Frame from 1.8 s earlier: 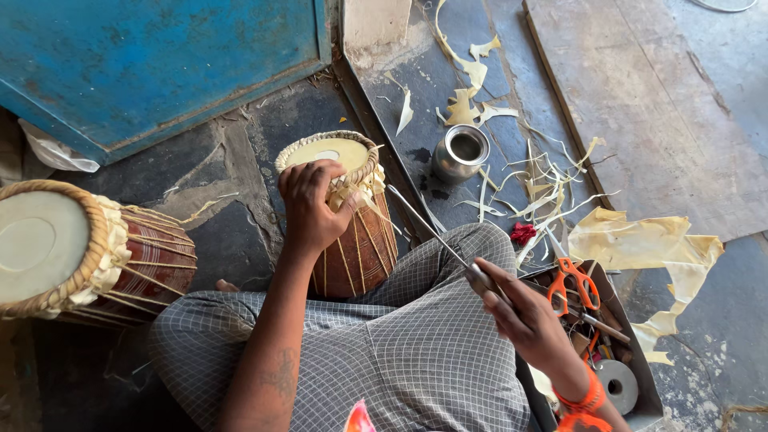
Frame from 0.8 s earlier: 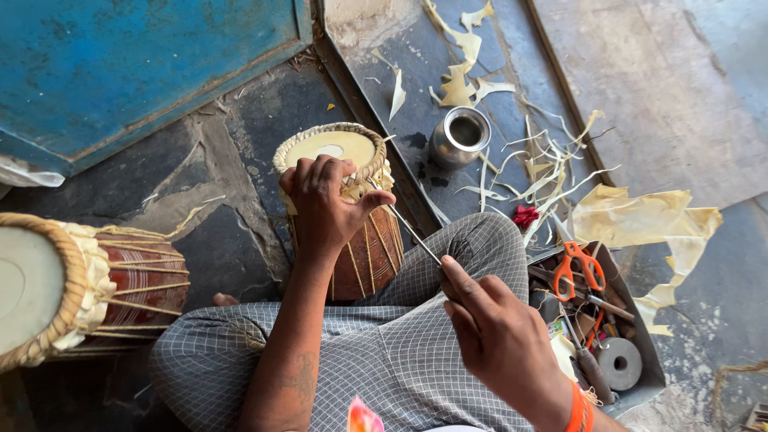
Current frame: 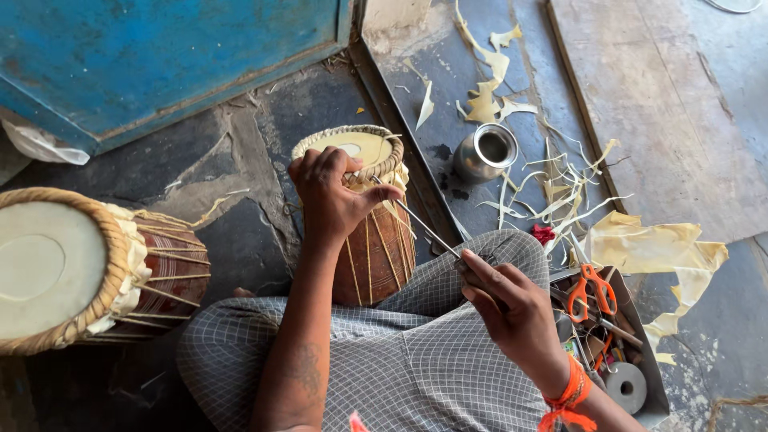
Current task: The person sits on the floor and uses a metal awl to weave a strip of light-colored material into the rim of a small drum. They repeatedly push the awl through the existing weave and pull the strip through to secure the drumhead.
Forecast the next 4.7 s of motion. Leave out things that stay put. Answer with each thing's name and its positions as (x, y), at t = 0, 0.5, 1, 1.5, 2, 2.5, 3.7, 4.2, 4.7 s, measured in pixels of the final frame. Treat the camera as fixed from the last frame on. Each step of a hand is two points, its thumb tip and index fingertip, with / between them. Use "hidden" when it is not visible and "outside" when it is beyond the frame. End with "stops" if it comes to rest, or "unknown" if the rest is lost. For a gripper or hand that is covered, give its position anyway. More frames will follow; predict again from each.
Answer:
small laced wooden drum: (360, 216) (356, 210) (351, 205) (351, 203) (359, 204) (356, 207) (347, 216) (346, 216) (351, 219)
metal awl with wooden handle: (451, 252) (429, 248) (468, 191) (458, 234) (439, 236) (438, 218) (426, 245) (403, 258) (403, 264)
left hand: (403, 200)/(355, 171) (397, 188)/(354, 167) (422, 206)/(372, 180) (410, 191)/(358, 170) (399, 186)/(349, 170) (388, 185)/(340, 175) (376, 185)/(334, 184) (378, 183)/(336, 185) (369, 193)/(363, 194)
right hand: (472, 293)/(471, 255) (446, 297)/(446, 248) (500, 216)/(489, 190) (490, 268)/(473, 234) (476, 268)/(460, 241) (472, 264)/(463, 223) (458, 273)/(446, 250) (439, 282)/(416, 275) (403, 290)/(411, 295)

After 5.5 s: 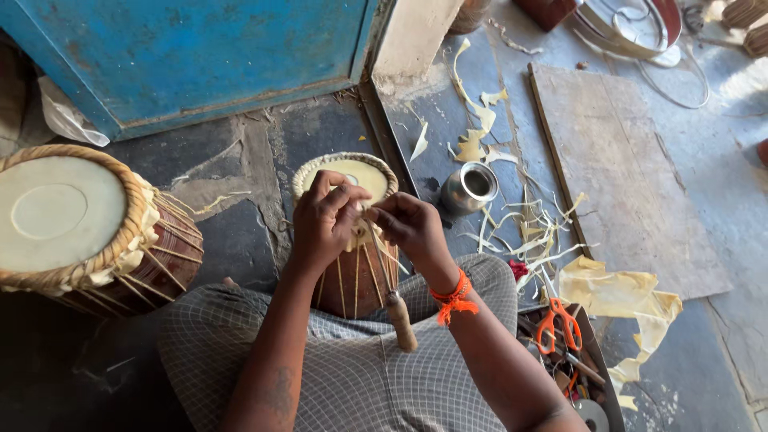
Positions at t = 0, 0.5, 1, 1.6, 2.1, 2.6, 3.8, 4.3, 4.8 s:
small laced wooden drum: (349, 234) (347, 234) (348, 232) (349, 230) (362, 241) (352, 227) (350, 201) stops
metal awl with wooden handle: (389, 288) (389, 288) (389, 288) (387, 281) (412, 297) (402, 412) (415, 341) stops
pale hide lacing strip: (364, 210) (361, 203) (361, 199) (365, 203) hidden hidden (380, 220) (378, 214) (376, 205)
left hand: (360, 198)/(365, 192) (353, 198)/(346, 194) (364, 199)/(352, 196) (376, 218)/(369, 187) (382, 230)/(383, 204) (369, 204)/(367, 183) (369, 216)/(374, 188) (373, 216)/(366, 195) (375, 212)/(368, 203)
right hand: (377, 216)/(374, 214) (384, 196)/(377, 192) (369, 202)/(369, 197) (388, 284)/(371, 286) (408, 326)/(401, 320) (424, 409)/(426, 399) (390, 219)/(386, 226) (383, 238)/(387, 234) (379, 233)/(390, 234)

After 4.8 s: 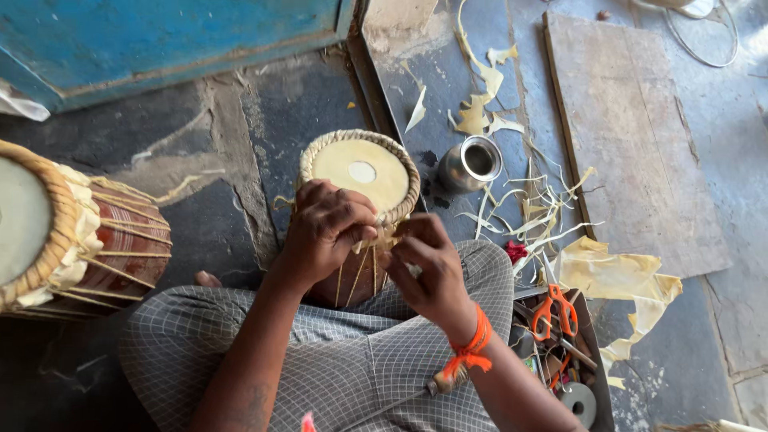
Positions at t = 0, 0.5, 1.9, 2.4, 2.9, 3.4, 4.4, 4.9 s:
small laced wooden drum: (355, 216) (357, 217) (342, 229) (346, 233) (362, 213) (351, 211) stops
metal awl with wooden handle: (428, 389) (428, 389) (416, 205) (400, 113) (438, 195) (519, 218) (537, 126) (429, 142)
pale hide lacing strip: (384, 242) (380, 256) hidden (377, 282) stops
left hand: (380, 232)/(372, 222) (378, 232)/(374, 211) (347, 213)/(347, 178) (339, 213)/(342, 179) (343, 239)/(344, 212) (357, 239)/(357, 218) (357, 239)/(357, 220) (352, 229)/(356, 211)
right hand: (385, 258)/(398, 257) (386, 263)/(388, 257) (384, 189)/(409, 176) (385, 145)/(391, 148) (410, 216)/(417, 200) (533, 244)/(536, 228) (574, 117)/(595, 85) (494, 81)/(498, 44)

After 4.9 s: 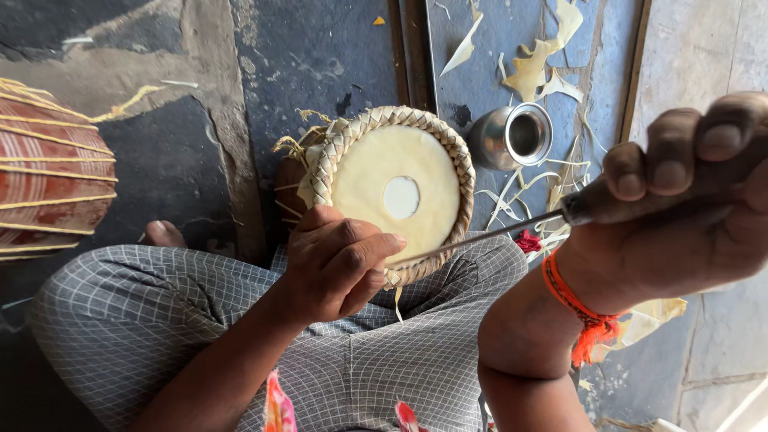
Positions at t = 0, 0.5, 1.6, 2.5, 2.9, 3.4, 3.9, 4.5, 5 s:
small laced wooden drum: (378, 196) (368, 198) (390, 194) (390, 194) (390, 194) (390, 194) (390, 194) (390, 194) (390, 205)
metal awl with wooden handle: (564, 214) (457, 199) (433, 194) (433, 194) (433, 194) (433, 194) (433, 194) (433, 194) (456, 196)
pale hide lacing strip: (398, 304) (398, 304) (398, 304) (392, 330) (389, 310) (390, 304) (390, 305) (395, 303) (411, 321)
pale hide lacing strip: hidden hidden (386, 366) (389, 377) (379, 338) (377, 320) (379, 323) (394, 325) hidden
left hand: (387, 266)/(399, 242) (369, 249)/(375, 236) (374, 309)/(362, 312) (367, 332)/(345, 338) (347, 291)/(329, 298) (358, 279)/(342, 283) (362, 279)/(346, 280) (375, 283)/(374, 268) (372, 269)/(415, 276)
right hand: (737, 152)/outside (654, 59)/outside (359, 350)/(361, 322) (373, 337)/(379, 329) (400, 299)/(397, 293) (383, 300)/(378, 282) (383, 293)/(373, 280) (400, 275)/(391, 277) (473, 210)/(628, 155)

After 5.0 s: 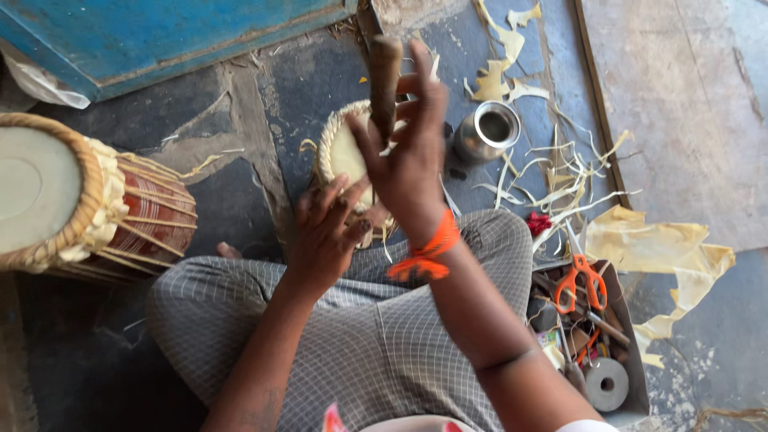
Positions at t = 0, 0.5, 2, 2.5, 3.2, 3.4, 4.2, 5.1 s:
small laced wooden drum: (358, 168) (365, 150) (378, 153) (376, 155) (375, 167) (376, 162) (361, 155) (350, 156)
metal awl with wooden handle: (380, 132) hidden (397, 368) (397, 368) (584, 142) (531, 116) (454, 108) (353, 109)
pale hide lacing strip: hidden hidden (411, 186) (391, 161) (391, 161) (391, 161) (391, 161) hidden
left hand: (357, 218)/(383, 207) (365, 198)/(377, 194) (387, 211)/(374, 192) (378, 210)/(366, 187) (385, 202)/(375, 178) (390, 186)/(377, 186) (373, 170)/(366, 171) (370, 168)/(364, 170)
right hand: (366, 114)/(424, 53) (458, 39)/(475, 18) (396, 186)/(387, 183) (423, 261)/(402, 280) (592, 145)/(645, 126) (533, 112)/(564, 98) (552, 32)/(507, 52) outside

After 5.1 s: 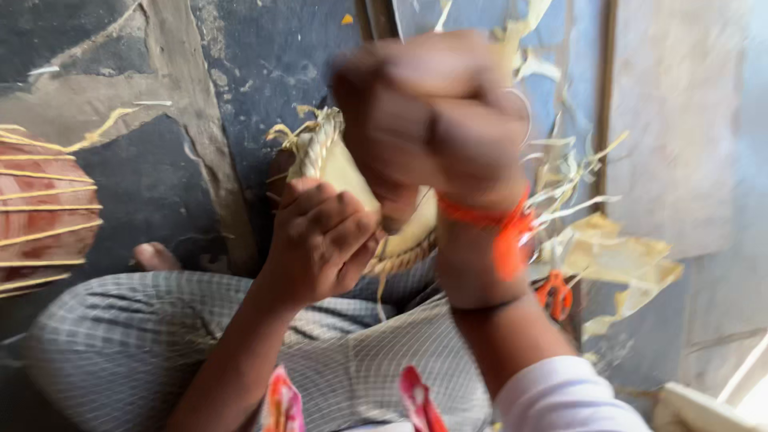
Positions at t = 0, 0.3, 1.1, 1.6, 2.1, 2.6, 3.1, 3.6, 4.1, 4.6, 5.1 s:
small laced wooden drum: (350, 192) (383, 187) (358, 170) (345, 159) (359, 183) (367, 207) (380, 215) stops
metal awl with wooden handle: (394, 216) (500, 274) (390, 199) (362, 191) (390, 219) (439, 282) stops
loose pale hide strip: hidden hidden (580, 238) (575, 233) (694, 198) (533, 180) (546, 172) (401, 332) (411, 388) (398, 393) (378, 401)
left hand: (382, 236)/(373, 234) (407, 248)/(406, 246) (362, 206)/(349, 206) (335, 204)/(324, 196) (363, 214)/(340, 219) (384, 254)/(371, 251) (380, 303)/(369, 286) (421, 357)/(426, 346) (379, 381)/(390, 373) (380, 379)/(382, 374) (374, 375)/(390, 335)
right hand: (706, 88)/(645, 85) (533, 186)/(517, 193) (595, 238)/(595, 232) (586, 231)/(585, 222) (663, 268)/(668, 251) (549, 205)/(544, 195) (553, 199)/(555, 188) outside/(424, 391) outside (431, 422)/(436, 418) outside

